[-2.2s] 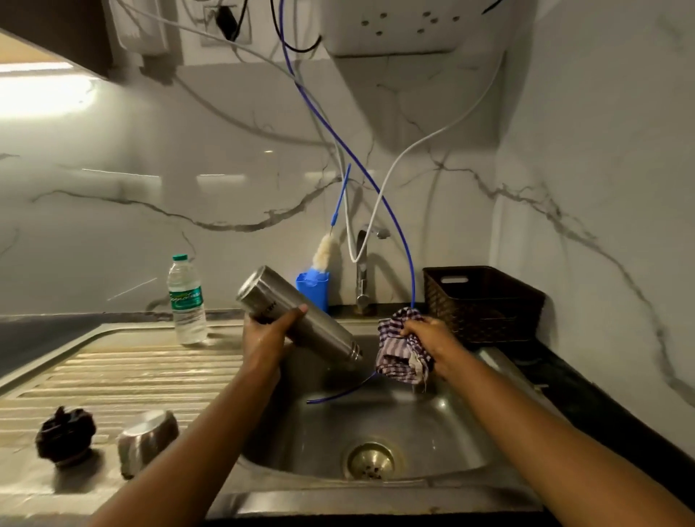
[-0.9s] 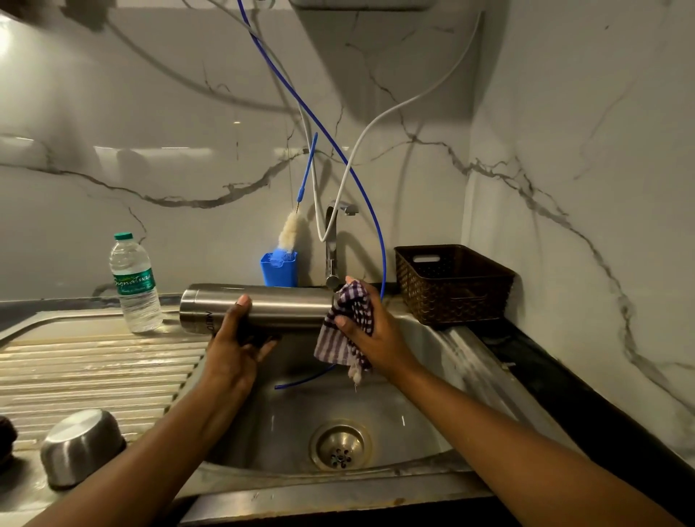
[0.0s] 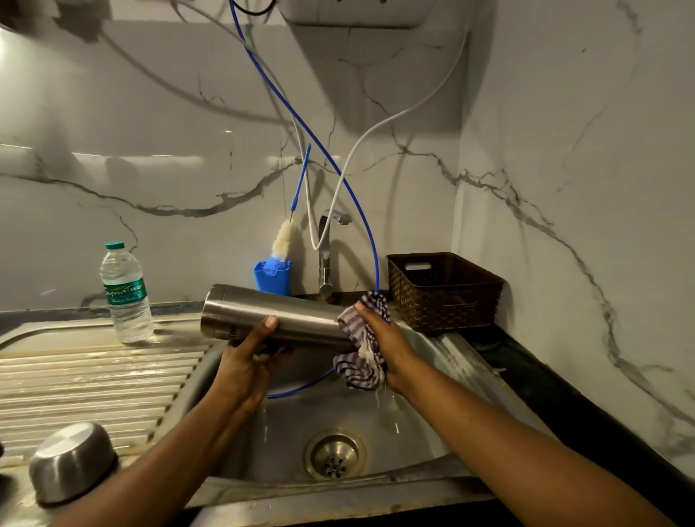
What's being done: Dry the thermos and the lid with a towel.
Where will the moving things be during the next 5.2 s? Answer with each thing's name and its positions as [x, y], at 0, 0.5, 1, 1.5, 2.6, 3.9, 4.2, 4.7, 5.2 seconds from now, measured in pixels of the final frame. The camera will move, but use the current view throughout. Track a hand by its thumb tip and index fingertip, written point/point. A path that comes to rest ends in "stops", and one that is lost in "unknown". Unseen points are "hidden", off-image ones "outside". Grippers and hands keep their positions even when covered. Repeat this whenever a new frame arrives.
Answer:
stainless steel thermos: [283, 319] [296, 336] [295, 337] [288, 331] [282, 327] [294, 338] [299, 342] [304, 347] [303, 337]
purple checkered towel: [363, 343] [360, 333] [363, 334] [364, 331] [344, 326] [317, 347] [354, 347] [331, 345] [331, 344]
left hand: [275, 322]/[265, 313] [250, 316]/[247, 334] [248, 321]/[245, 333] [235, 311]/[240, 314] [236, 304]/[232, 302] [253, 309]/[246, 302] [252, 308]/[245, 299] [267, 318]/[264, 330] [270, 316]/[265, 311]
right hand: [352, 305]/[346, 314] [344, 320]/[352, 294] [353, 306]/[356, 299] [350, 308]/[353, 289] [331, 310]/[334, 288] [311, 381]/[298, 298] [345, 380]/[334, 312] [321, 370]/[311, 312] [321, 366]/[311, 301]

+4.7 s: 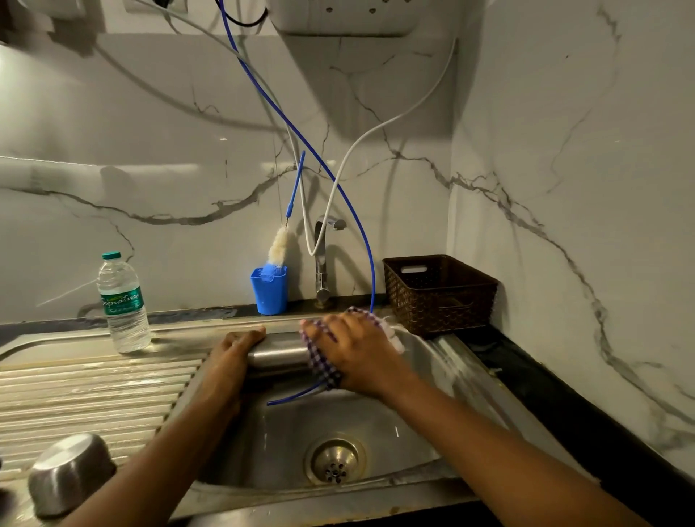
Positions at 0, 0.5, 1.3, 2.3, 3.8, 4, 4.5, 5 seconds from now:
purple checkered towel: [328, 350] [328, 349] [349, 341] [341, 356] [315, 362] [339, 354] [355, 360] [354, 345]
left hand: [263, 325]/[260, 336] [266, 322]/[261, 318] [248, 321]/[252, 335] [266, 320]/[266, 319] [270, 330]/[271, 323] [259, 324]/[262, 315] [257, 322]/[262, 313] [256, 317]/[255, 330]
right hand: [318, 374]/[307, 317] [318, 371]/[307, 307] [349, 360]/[332, 309] [331, 392]/[321, 316] [305, 397]/[301, 317] [326, 393]/[318, 317] [345, 395]/[322, 327] [348, 367]/[337, 307]

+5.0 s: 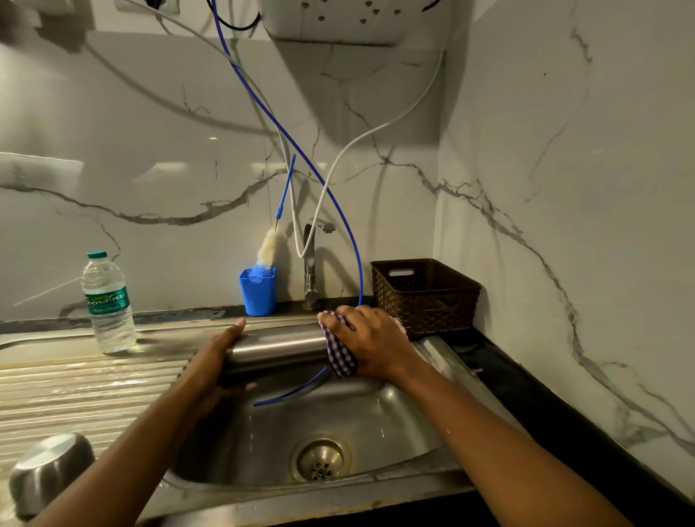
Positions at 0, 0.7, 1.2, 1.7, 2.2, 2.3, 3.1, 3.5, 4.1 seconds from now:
stainless steel thermos: [293, 346] [294, 358] [280, 331] [323, 333] [315, 369] [314, 368] [276, 334] [282, 332] [292, 334]
purple checkered towel: [341, 346] [332, 363] [359, 326] [365, 328] [299, 346] [295, 345] [337, 350] [342, 331] [348, 338]
left hand: [245, 317]/[243, 330] [267, 337]/[262, 319] [223, 317]/[227, 319] [280, 341]/[291, 347] [298, 335]/[284, 320] [293, 334]/[281, 323] [209, 304]/[208, 306] [228, 310]/[231, 328] [257, 332]/[245, 305]
right hand: [334, 367]/[325, 308] [317, 398]/[308, 328] [328, 339]/[348, 289] [346, 303]/[359, 290] [286, 381]/[295, 305] [283, 379]/[292, 304] [329, 388]/[320, 306] [346, 351]/[328, 301] [340, 370]/[332, 297]

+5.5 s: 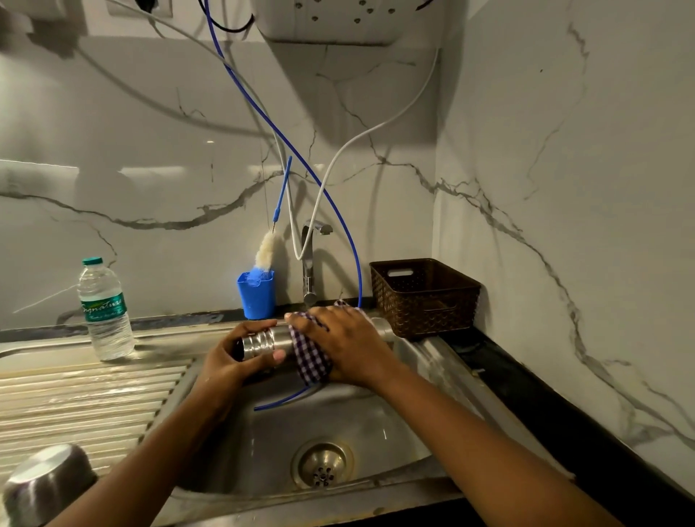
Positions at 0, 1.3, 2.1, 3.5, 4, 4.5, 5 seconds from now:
stainless steel thermos: [313, 340] [307, 340] [305, 340] [306, 345] [285, 319] [298, 319] [293, 324]
purple checkered towel: [312, 349] [343, 338] [329, 345] [339, 349] [355, 305] [377, 302] [372, 300]
left hand: [286, 362]/[276, 323] [276, 341]/[270, 338] [281, 364]/[271, 320] [270, 377]/[264, 328] [229, 327]/[244, 333] [242, 334]/[260, 337] [247, 327]/[250, 334]
right hand: [312, 377]/[292, 311] [345, 369]/[326, 307] [330, 370]/[311, 304] [334, 384]/[315, 312] [332, 303]/[352, 260] [351, 286]/[356, 258] [349, 289]/[360, 261]

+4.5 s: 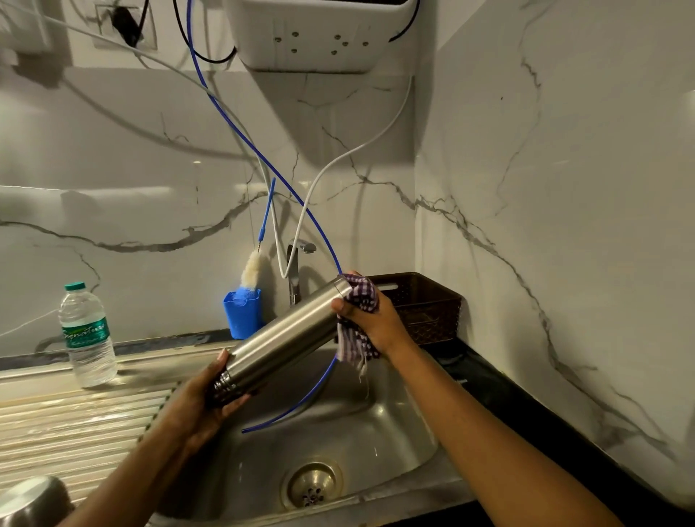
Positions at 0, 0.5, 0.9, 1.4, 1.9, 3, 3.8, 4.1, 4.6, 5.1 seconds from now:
stainless steel thermos: [282, 338] [277, 343] [288, 335] [288, 347] [271, 373] outside stops
purple checkered towel: [357, 318] [353, 317] [354, 362] [343, 381] [329, 360] [222, 408] [260, 376] [337, 334] [421, 274] [418, 319]
left hand: [226, 355]/[244, 357] [230, 348]/[234, 355] [249, 361]/[233, 321] [285, 366]/[257, 328] [289, 361]/[263, 324] outside [233, 331]/[243, 333] [307, 301]/[311, 303] [404, 313]/[386, 299] [401, 316]/[383, 302]
right hand: [330, 304]/[337, 276] [331, 307]/[341, 279] [342, 320]/[336, 333] [327, 343]/[322, 371] [327, 331]/[315, 342] [228, 376]/[244, 361] [289, 338]/[274, 345] [346, 325]/[341, 324] [420, 264]/[422, 268] [411, 287]/[412, 278]

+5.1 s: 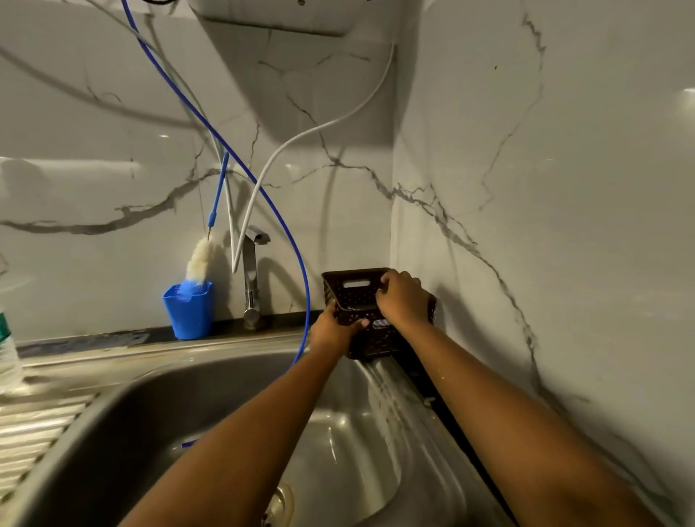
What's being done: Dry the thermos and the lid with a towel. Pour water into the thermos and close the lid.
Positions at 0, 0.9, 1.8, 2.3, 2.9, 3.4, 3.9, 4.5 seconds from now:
clear plastic water bottle with green label: [7, 348] [7, 348] [1, 341] [134, 383] [223, 405] [230, 394] [232, 390] [209, 416]
small green bottle cap: outside outside outside [82, 292] [167, 302] [193, 299] [99, 376] outside
left hand: [367, 322]/[349, 304] outside outside outside [161, 298]/[214, 292] [199, 294]/[207, 300] [224, 296]/[185, 308] [1, 472]/outside
right hand: [381, 288]/[384, 278] [1, 427]/[7, 417] outside [55, 434]/[93, 383] [187, 428]/[171, 406] [186, 418]/[201, 381] [179, 412]/[217, 360] [156, 444]/[193, 386]

